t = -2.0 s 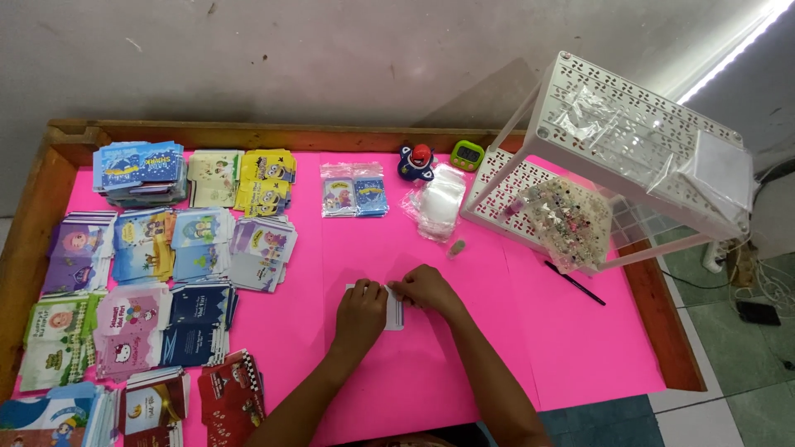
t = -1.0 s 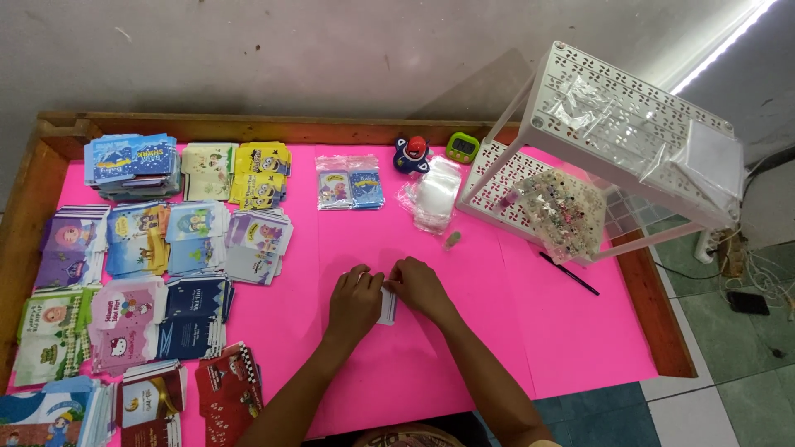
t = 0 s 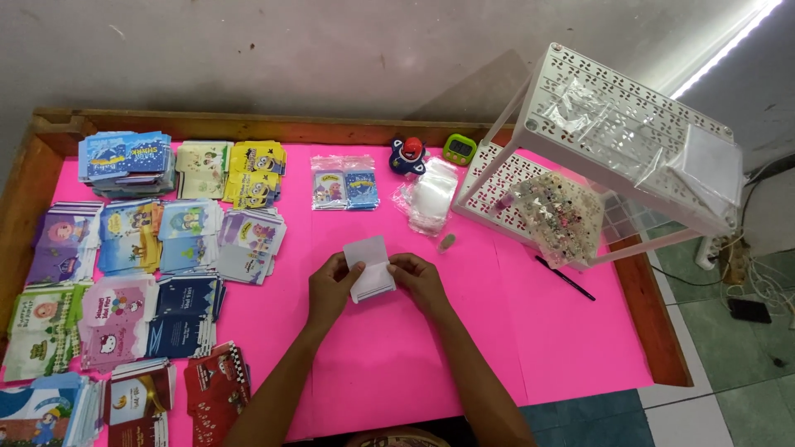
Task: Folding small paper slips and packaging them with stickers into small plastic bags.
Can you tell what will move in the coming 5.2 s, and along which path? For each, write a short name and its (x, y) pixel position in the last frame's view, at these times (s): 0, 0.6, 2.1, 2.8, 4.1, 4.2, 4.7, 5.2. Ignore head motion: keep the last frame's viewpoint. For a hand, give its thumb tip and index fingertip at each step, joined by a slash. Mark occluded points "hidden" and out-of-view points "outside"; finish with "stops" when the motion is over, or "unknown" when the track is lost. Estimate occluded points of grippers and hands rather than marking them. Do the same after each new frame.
lavender cartoon paper envelope: (369, 268) (379, 278) (391, 274) (380, 292) (368, 283) (370, 280) (368, 267) (374, 265)
left hand: (365, 262)/(359, 256) (353, 269)/(368, 263) (365, 273)/(367, 275) (372, 278)/(370, 275) (353, 257)/(357, 266) (356, 257)/(356, 261) (363, 260)/(362, 260) (366, 263)/(363, 258)
right hand: (386, 269)/(386, 260) (396, 269)/(392, 261) (413, 258)/(408, 257) (383, 274)/(382, 268) (388, 280)/(386, 280) (389, 278)/(386, 277) (392, 267)/(388, 268) (387, 271)/(387, 265)

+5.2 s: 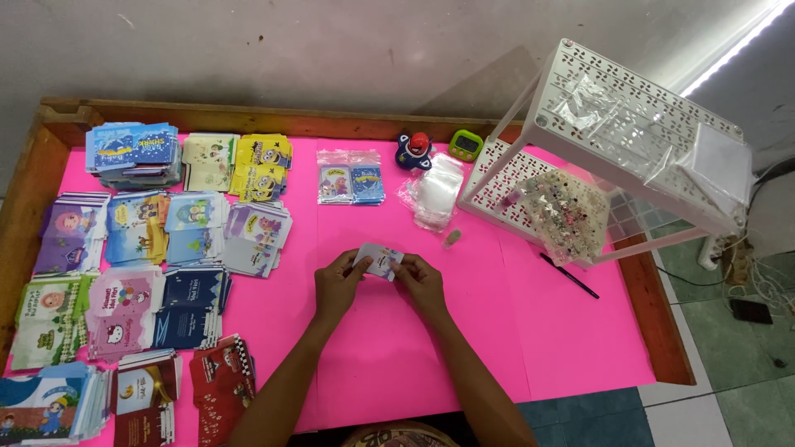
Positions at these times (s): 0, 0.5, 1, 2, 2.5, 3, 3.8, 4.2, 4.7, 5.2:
lavender cartoon paper envelope: (379, 261) (381, 259) (379, 262) (373, 292) (366, 261) (370, 258) (380, 286) (374, 294) (374, 294) (370, 288)
small clear plastic bag: hidden hidden hidden hidden hidden hidden hidden (432, 198) (356, 250) (341, 242)
left hand: (371, 258)/(367, 253) (379, 267)/(374, 274) (378, 262)/(375, 263) (373, 270)/(373, 270) (376, 264)/(359, 242) (368, 265)/(346, 235) (392, 293)/(375, 275) (379, 277)/(375, 273) (361, 255)/(367, 248) (342, 255)/(341, 235)
right hand: (392, 266)/(391, 261) (402, 266)/(401, 263) (404, 263)/(393, 254) (383, 281)/(382, 282) (391, 270)/(386, 271) (398, 267)/(395, 259) (423, 222)/(422, 223) (415, 218)/(427, 214) (360, 272)/(363, 272) (377, 296)/(366, 281)

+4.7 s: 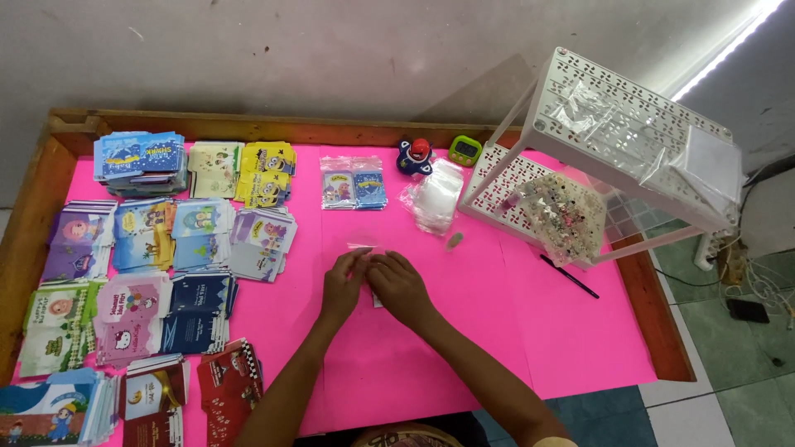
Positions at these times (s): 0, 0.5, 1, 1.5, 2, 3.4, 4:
lavender cartoon paper envelope: (378, 299) (378, 288) (378, 293) (387, 298) (394, 295) (387, 259) (380, 263)
small clear plastic bag: (361, 252) (346, 244) (346, 247) (348, 250) (344, 250) (343, 245) (346, 238)
left hand: (366, 257)/(372, 250) (348, 257)/(347, 238) (345, 252)/(340, 236) (345, 252)/(342, 238) (345, 252)/(342, 238) (346, 250)/(342, 237) (356, 250)/(356, 238)
right hand: (366, 274)/(368, 274) (382, 297)/(372, 283) (383, 305)/(363, 282) (383, 309)/(383, 282) (394, 313)/(393, 287) (387, 259)/(387, 256) (379, 264)/(382, 261)

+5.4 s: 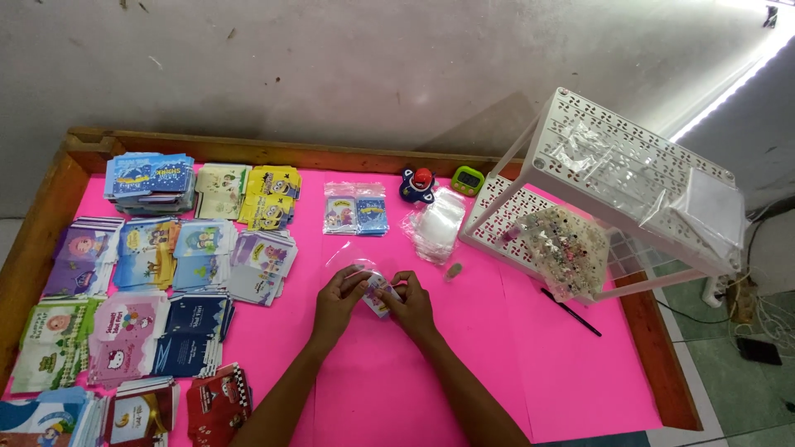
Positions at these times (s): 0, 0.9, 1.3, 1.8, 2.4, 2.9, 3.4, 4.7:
small clear plastic bag: (354, 267) (358, 267) (362, 268) (368, 279) (375, 280) stops
right hand: (376, 293)/(391, 284) (378, 293)/(390, 283) (379, 291)/(391, 281) (381, 287)/(394, 280) (392, 284)/(408, 268) (389, 285)/(408, 265) (391, 285)/(407, 264) (392, 284)/(399, 268)

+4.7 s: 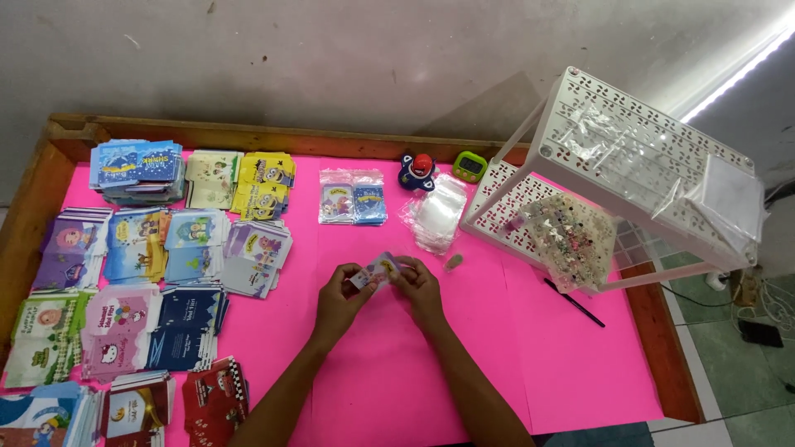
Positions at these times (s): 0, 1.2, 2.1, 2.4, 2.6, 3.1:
lavender cartoon paper envelope: (375, 272) (382, 268) (388, 244) (358, 226) (338, 204) (339, 204)
small clear plastic bag: (375, 271) (382, 263) (388, 243) (358, 223) (338, 199) (339, 198)
left hand: (376, 285)/(364, 270) (372, 251)/(372, 250) (386, 250)/(378, 240) (349, 236)/(332, 226) (331, 215)/(325, 211) (338, 210)/(329, 208)
right hand: (390, 276)/(397, 258) (387, 251)/(389, 244) (399, 244)/(398, 244) (394, 249)/(397, 244) (388, 251)/(388, 247) (386, 252)/(386, 248)

